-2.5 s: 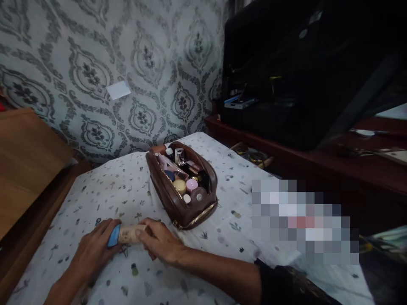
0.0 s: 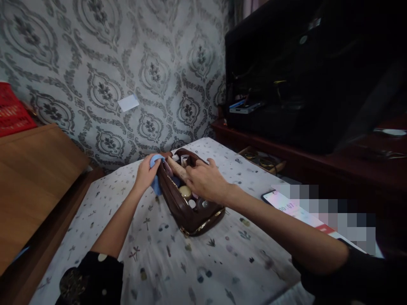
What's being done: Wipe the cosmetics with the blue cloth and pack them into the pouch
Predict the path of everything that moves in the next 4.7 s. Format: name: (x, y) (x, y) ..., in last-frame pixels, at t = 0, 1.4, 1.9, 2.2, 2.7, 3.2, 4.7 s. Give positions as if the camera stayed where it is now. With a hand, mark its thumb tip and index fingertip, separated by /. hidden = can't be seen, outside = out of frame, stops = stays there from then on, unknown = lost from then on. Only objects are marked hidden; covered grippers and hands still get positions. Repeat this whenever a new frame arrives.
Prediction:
blue cloth: (156, 171) hidden hidden hidden (153, 172) (156, 174) (168, 181)
right hand: (187, 178)/(182, 168) (192, 182)/(196, 180) (189, 182)/(197, 184) (193, 181)/(197, 181) (193, 168)/(196, 158) (193, 168)/(195, 164) (169, 186)/(186, 173)

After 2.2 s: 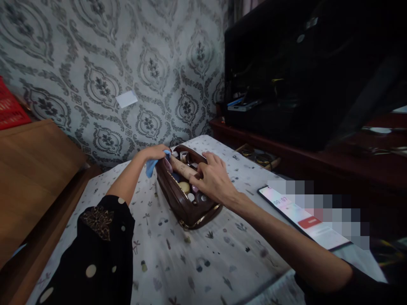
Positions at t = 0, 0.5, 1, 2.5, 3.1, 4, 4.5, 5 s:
blue cloth: hidden (154, 167) (157, 167) (164, 171) (137, 198) (124, 211) stops
brown leather pouch: (188, 189) (189, 187) (188, 186) (187, 189) (180, 187) (186, 190) stops
right hand: (192, 176)/(196, 176) (193, 163)/(195, 153) (193, 163)/(194, 160) (169, 181)/(185, 168) (177, 180)/(184, 171) stops

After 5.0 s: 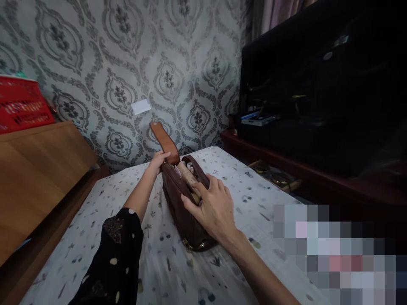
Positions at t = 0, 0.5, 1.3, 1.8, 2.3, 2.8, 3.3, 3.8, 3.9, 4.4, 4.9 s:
left hand: (173, 152)/(173, 151) (174, 151)/(171, 143) (178, 157)/(183, 148) (173, 154)/(178, 147) (177, 160)/(183, 152) (182, 174)/(187, 159) (197, 204)/(196, 182) (218, 228)/(209, 196) (219, 228)/(210, 197) (220, 229)/(208, 198) (212, 228)/(203, 198)
right hand: (185, 194)/(193, 187) (183, 194)/(193, 186) (195, 177)/(196, 167) unknown

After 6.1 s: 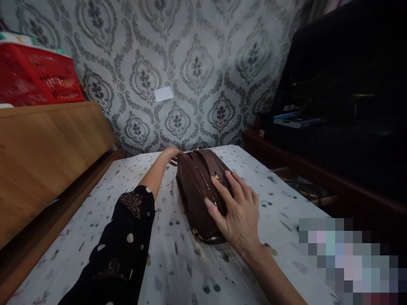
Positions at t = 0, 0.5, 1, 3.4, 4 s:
right hand: (208, 196)/(211, 179) (208, 197)/(211, 179) (208, 197)/(212, 179) (206, 182)/(208, 168) (205, 182)/(208, 168)

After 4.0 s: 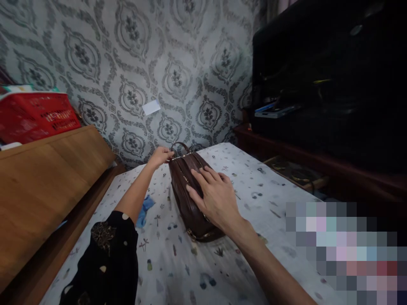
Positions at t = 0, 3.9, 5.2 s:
left hand: (176, 152)/(170, 155) (195, 150)/(188, 153) (183, 159)/(182, 157)
right hand: (189, 184)/(192, 170) (196, 186)/(200, 173) (198, 185)/(198, 173)

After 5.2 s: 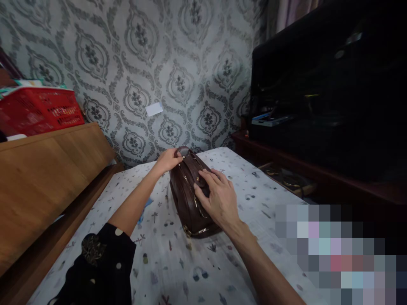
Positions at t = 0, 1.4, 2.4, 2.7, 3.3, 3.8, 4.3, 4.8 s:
left hand: (184, 159)/(182, 157) (183, 157)/(178, 160) (200, 155)/(195, 160) (196, 157)/(192, 159) (204, 196)/(201, 177) (213, 206)/(213, 187) (189, 185)/(189, 170) (183, 167)/(183, 168)
right hand: (197, 183)/(197, 173) (193, 185)/(196, 174) (201, 181)/(197, 177) (203, 181)/(197, 180) (216, 178)/(210, 165) (218, 175)/(210, 170) (212, 183)/(208, 174) (193, 194)/(200, 180)

